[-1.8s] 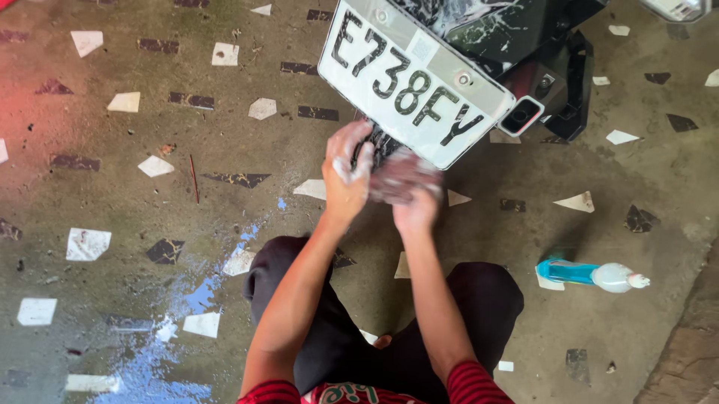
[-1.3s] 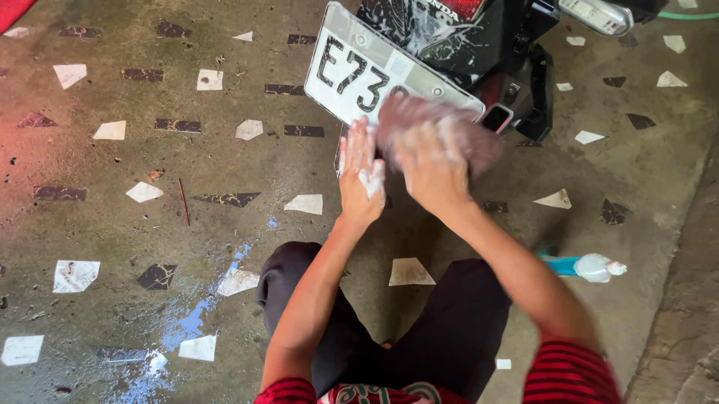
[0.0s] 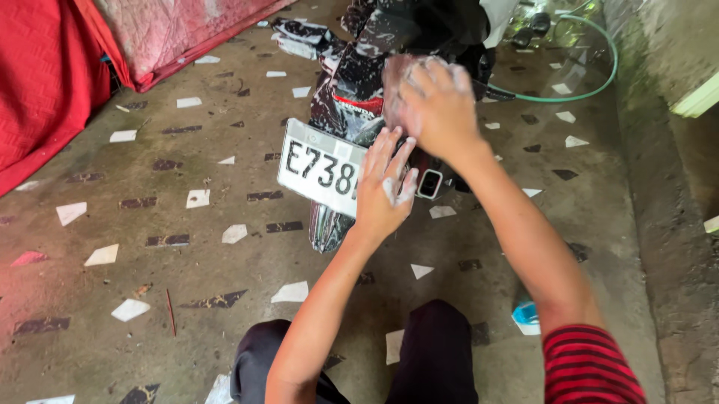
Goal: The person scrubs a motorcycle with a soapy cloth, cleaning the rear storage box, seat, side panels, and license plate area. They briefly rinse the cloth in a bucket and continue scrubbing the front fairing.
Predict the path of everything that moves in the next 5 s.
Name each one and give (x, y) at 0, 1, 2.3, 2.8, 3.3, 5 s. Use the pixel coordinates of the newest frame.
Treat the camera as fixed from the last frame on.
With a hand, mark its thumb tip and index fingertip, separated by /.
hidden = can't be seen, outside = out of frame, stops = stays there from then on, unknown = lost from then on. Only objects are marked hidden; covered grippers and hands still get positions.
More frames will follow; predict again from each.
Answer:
soapy maroon cloth: (413, 90) (413, 91) (386, 27) (380, 67) (373, 105) (334, 76)
left hand: (410, 175)/(410, 143) (382, 147)/(396, 125) (323, 109)/(337, 88) (281, 174)/(288, 155) (302, 181)/(301, 158) (235, 106)/(246, 86)
right hand: (419, 99)/(418, 78) (408, 48)/(385, 27) outside unknown

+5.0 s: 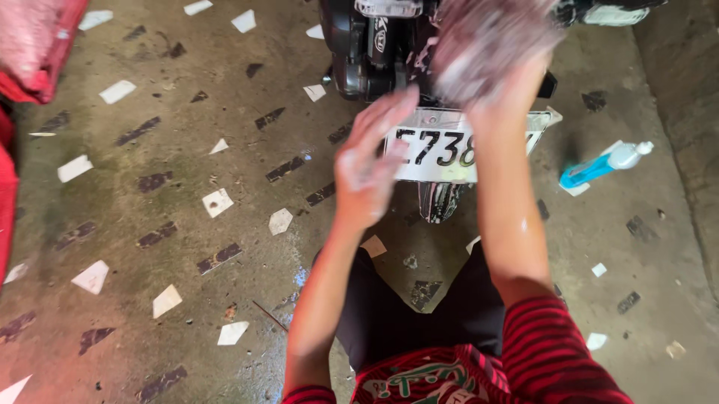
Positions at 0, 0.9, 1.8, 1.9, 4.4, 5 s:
soapy maroon cloth: (489, 45) (473, 29) (444, 26) (422, 40) hidden hidden
left hand: (401, 141)/(405, 110) (448, 66)/(432, 17) (380, 2)/outside (366, 39)/(373, 7) (553, 194)/(572, 180) (578, 201)/(595, 190)
right hand: outside (500, 100)/(528, 68) (518, 151)/(524, 133) (516, 156)/(533, 124) unknown

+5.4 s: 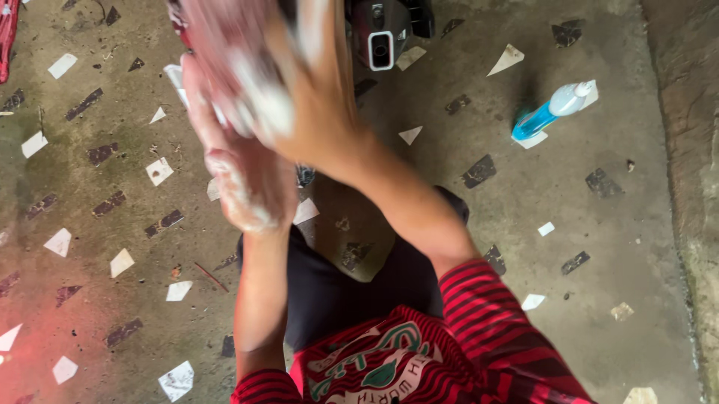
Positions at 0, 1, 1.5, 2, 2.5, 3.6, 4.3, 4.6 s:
soapy maroon cloth: (230, 56) hidden hidden hidden (517, 91) (622, 32) outside outside
left hand: (229, 157)/(207, 82) (265, 145)/(263, 94) (279, 175)/(292, 139) (318, 139)/(304, 94) (475, 135)/(472, 112) (573, 11)/outside outside outside

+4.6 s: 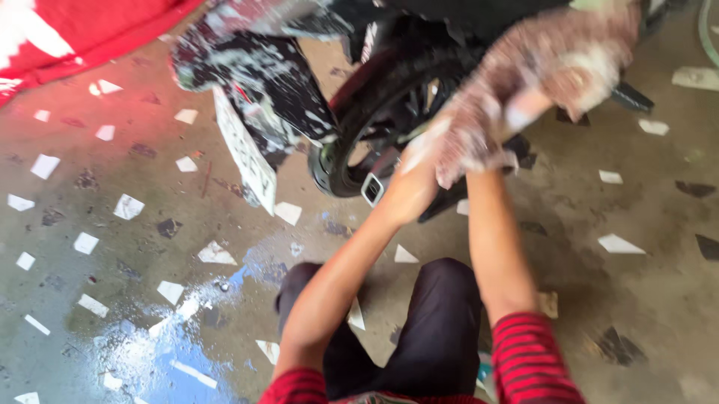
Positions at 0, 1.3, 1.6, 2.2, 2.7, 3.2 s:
soapy maroon cloth: (534, 79) hidden (486, 55) (371, 56) (294, 42) (389, 81)
left hand: (443, 136)/(462, 121) (423, 154)/(436, 141) (408, 162)/(422, 150) (350, 170)/(358, 157) (338, 174)/(342, 161) (242, 182)/(242, 171)

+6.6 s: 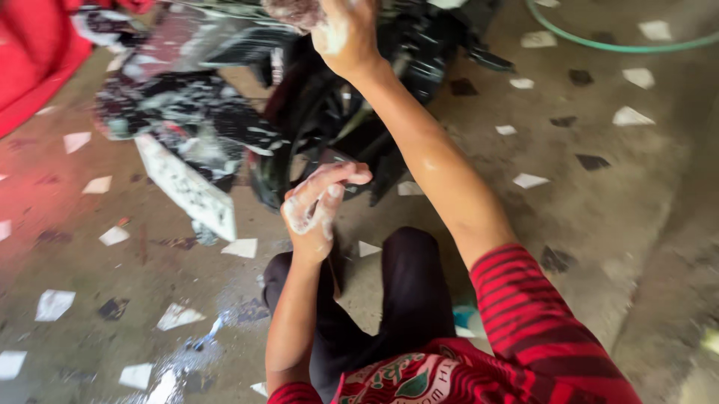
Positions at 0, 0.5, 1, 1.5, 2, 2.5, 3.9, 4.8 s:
soapy maroon cloth: (295, 11) (150, 10) (344, 32) (489, 212) (502, 216) (536, 242) outside outside
bottle of blue liquid soap: (466, 320) (466, 320) (466, 320) (466, 320) (481, 322) (532, 313) outside hidden
left hand: (340, 188)/(356, 175) (341, 202)/(356, 194) (369, 180)/(375, 166) (494, 199)/(499, 194) (506, 201)/(507, 196) (542, 229)/(545, 225) outside outside
right hand: outside (169, 10)/outside (391, 46)/(388, 39) (497, 240)/(499, 210) (491, 350)/(476, 331) (526, 338)/(536, 326) outside outside

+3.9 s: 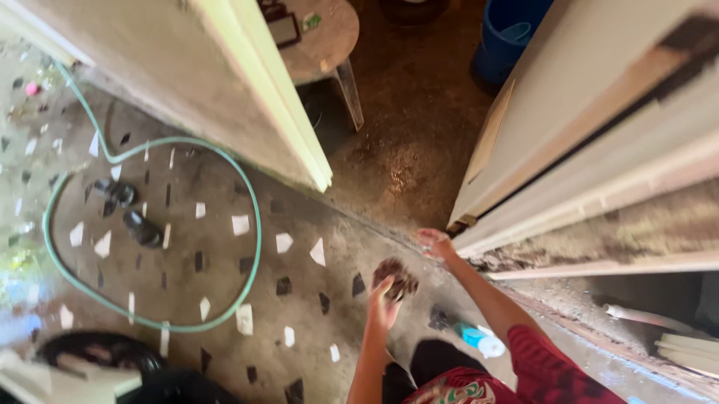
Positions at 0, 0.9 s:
soapy maroon cloth: (395, 279) (451, 27)
left hand: (391, 277)/(389, 261) (446, 14)/(441, 20)
right hand: (420, 227)/(419, 220) (485, 42)/(486, 40)

